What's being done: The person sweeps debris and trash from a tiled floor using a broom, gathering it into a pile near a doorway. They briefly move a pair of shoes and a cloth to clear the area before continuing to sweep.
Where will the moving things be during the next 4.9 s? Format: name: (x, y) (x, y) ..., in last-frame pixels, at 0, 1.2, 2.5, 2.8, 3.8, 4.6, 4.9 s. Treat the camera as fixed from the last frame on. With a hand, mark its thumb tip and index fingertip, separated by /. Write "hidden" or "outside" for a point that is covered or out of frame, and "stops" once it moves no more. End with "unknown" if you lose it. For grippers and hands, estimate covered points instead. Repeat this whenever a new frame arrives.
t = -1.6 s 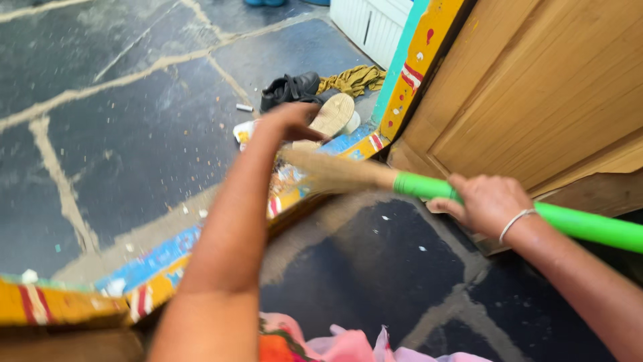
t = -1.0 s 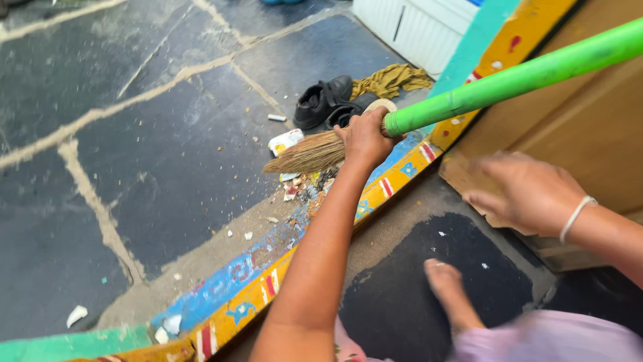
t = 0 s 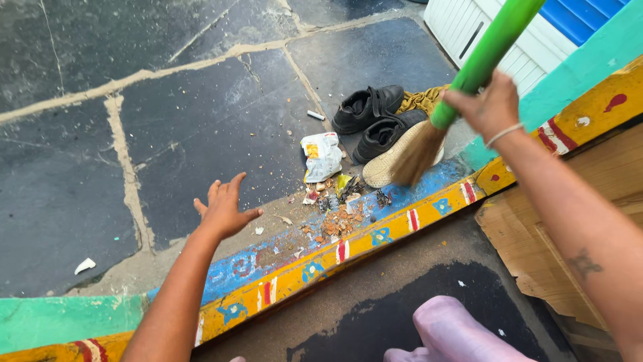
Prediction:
grass broom with green handle: (464, 86) (418, 69) (441, 97) (420, 64) (321, 48) (296, 118) (348, 64)
left hand: (262, 212)/(243, 172) (258, 212)/(243, 172) (328, 140)/(317, 112) (289, 142)/(274, 114) (305, 136)/(268, 104) (264, 193)/(240, 172) (216, 268)/(182, 262)
right hand: (445, 97)/(463, 84) (408, 50)/(429, 46) (421, 97)/(445, 85) (407, 50)/(427, 46) (308, 22)/(316, 14) (312, 125)/(292, 123) (350, 123)/(335, 125)

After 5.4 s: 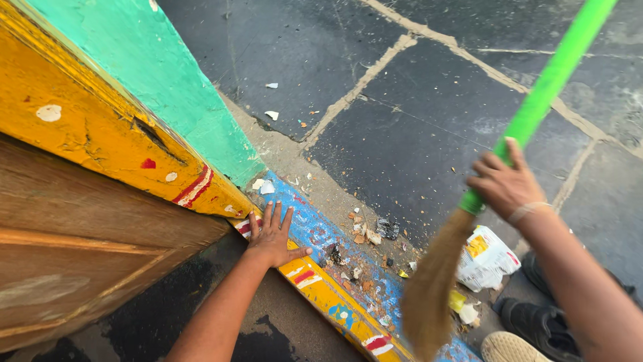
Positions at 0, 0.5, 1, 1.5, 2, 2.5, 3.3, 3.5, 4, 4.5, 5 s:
grass broom with green handle: (488, 179) (481, 168) (494, 242) (431, 249) (411, 236) (422, 236) (468, 256) (475, 263) (477, 239) (423, 253) (419, 209)
left hand: (312, 253)/(289, 206) (309, 259)/(286, 205) (312, 259)/(283, 201) (312, 261)/(282, 202) (308, 268)/(285, 212) stops
right hand: (485, 189)/(474, 185) (475, 173)/(468, 169) (494, 251)/(486, 234) (423, 264)/(421, 236) (390, 252)/(406, 228) (397, 245)/(418, 232) (447, 266)/(462, 245) (452, 271)/(471, 256) (452, 245)/(473, 238) (405, 252)/(425, 244) (396, 212)/(418, 205)

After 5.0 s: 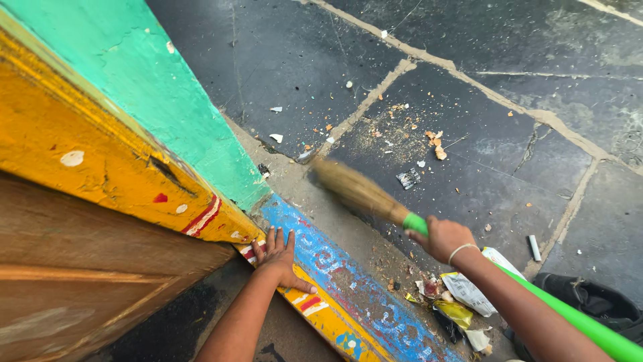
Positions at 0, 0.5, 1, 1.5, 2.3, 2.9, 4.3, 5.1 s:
grass broom with green handle: (428, 232) (396, 222) (384, 220) (478, 225) (458, 217) (414, 240) (522, 244) (514, 267)
left hand: (312, 294)/(288, 228) (313, 292)/(289, 227) (314, 293)/(289, 229) (316, 293)/(292, 229) (315, 291)/(291, 229) (311, 288)/(288, 226) (318, 287)/(294, 228) (474, 277)/(489, 240)
right hand: (404, 236)/(426, 228) (375, 226)/(394, 216) (365, 224)/(384, 214) (461, 229)/(478, 221) (437, 218)/(461, 215) (395, 247)/(409, 238) (498, 256)/(526, 254) (519, 279)/(539, 266)

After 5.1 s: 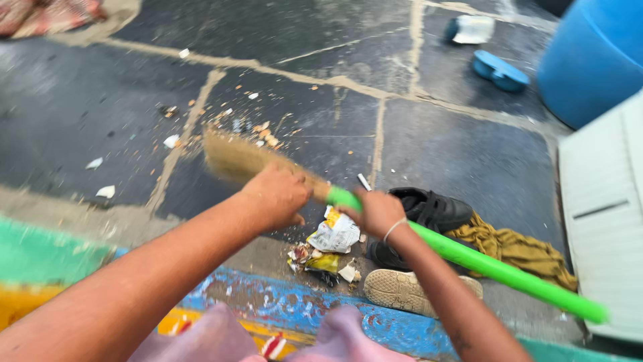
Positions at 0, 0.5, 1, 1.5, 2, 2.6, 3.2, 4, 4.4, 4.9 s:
grass broom with green handle: (356, 205) (327, 121) (264, 162) (266, 175) stops
pair of black shoes: (424, 223) (424, 223) (424, 223) (424, 223) (422, 234) (460, 101) (452, 91) stops
pair of white flip-flops: (417, 292) (417, 292) (417, 292) (417, 292) (417, 292) (417, 292) (425, 293) (500, 107) (523, 133) (523, 133)
mustard yellow cloth: (512, 249) (512, 249) (512, 249) (512, 249) (512, 249) (512, 249) (512, 249) (512, 249) (531, 251) (611, 180)
left hand: (297, 228)/(299, 193) (332, 143)/(326, 130) (261, 170)/(256, 151) (413, 257)/(429, 241) (412, 230)/(428, 204) (467, 149)/(476, 130) (432, 285)/(422, 265) (489, 162)/(504, 131) (494, 257)/(497, 243) (534, 136)/(541, 113)
right hand: (338, 213)/(353, 196) (373, 190)/(377, 180) (465, 319)/(496, 326) (454, 328)/(474, 342) (450, 322)/(462, 334) (446, 323)/(457, 335) (453, 322)/(461, 331) (455, 311)/(464, 328) (451, 306)/(461, 328) (451, 297)/(472, 315)

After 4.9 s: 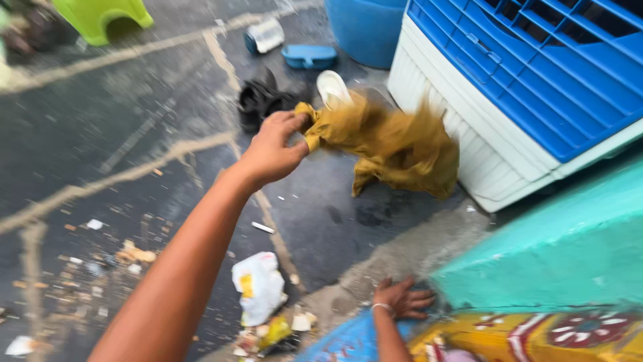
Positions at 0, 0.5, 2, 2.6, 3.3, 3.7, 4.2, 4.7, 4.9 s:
grass broom with green handle: (158, 312) (158, 312) (158, 312) (168, 315) (301, 351) (239, 322) outside (166, 345) outside
mustard yellow cloth: (392, 143) (258, 189) hidden hidden hidden hidden outside outside hidden
yellow and black wrapper: (276, 335) (276, 335) (276, 335) (276, 335) (276, 335) (276, 335) (271, 333) (177, 256) (177, 256)
left hand: (320, 144)/(313, 119) (169, 171)/(157, 120) unknown
right hand: (390, 275)/(413, 276) (346, 173)/(335, 173) (227, 250)/(222, 243) (394, 306)/(407, 284) (387, 328)/(415, 303) (383, 318)/(408, 300) stops

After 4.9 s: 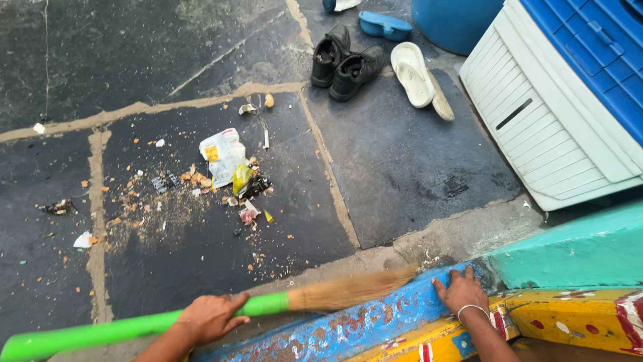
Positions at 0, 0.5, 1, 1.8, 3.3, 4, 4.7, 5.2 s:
grass broom with green handle: (255, 307) (286, 285) (288, 269) (460, 241) (460, 232) (451, 211) (388, 193) (358, 196)
left hand: (245, 311)/(239, 288) (275, 293)/(267, 271) (277, 274)/(263, 261) (347, 247)/(362, 226) (301, 251)/(309, 215) (301, 249)/(310, 213) (302, 232)/(308, 216) (304, 234)/(308, 222)
right hand: (434, 281)/(453, 271) (435, 281)/(454, 273) (433, 284)/(450, 271) (448, 230)/(447, 238) (442, 228)/(462, 230) (440, 228)/(452, 222) (384, 220)/(401, 200) (369, 227)/(375, 193)

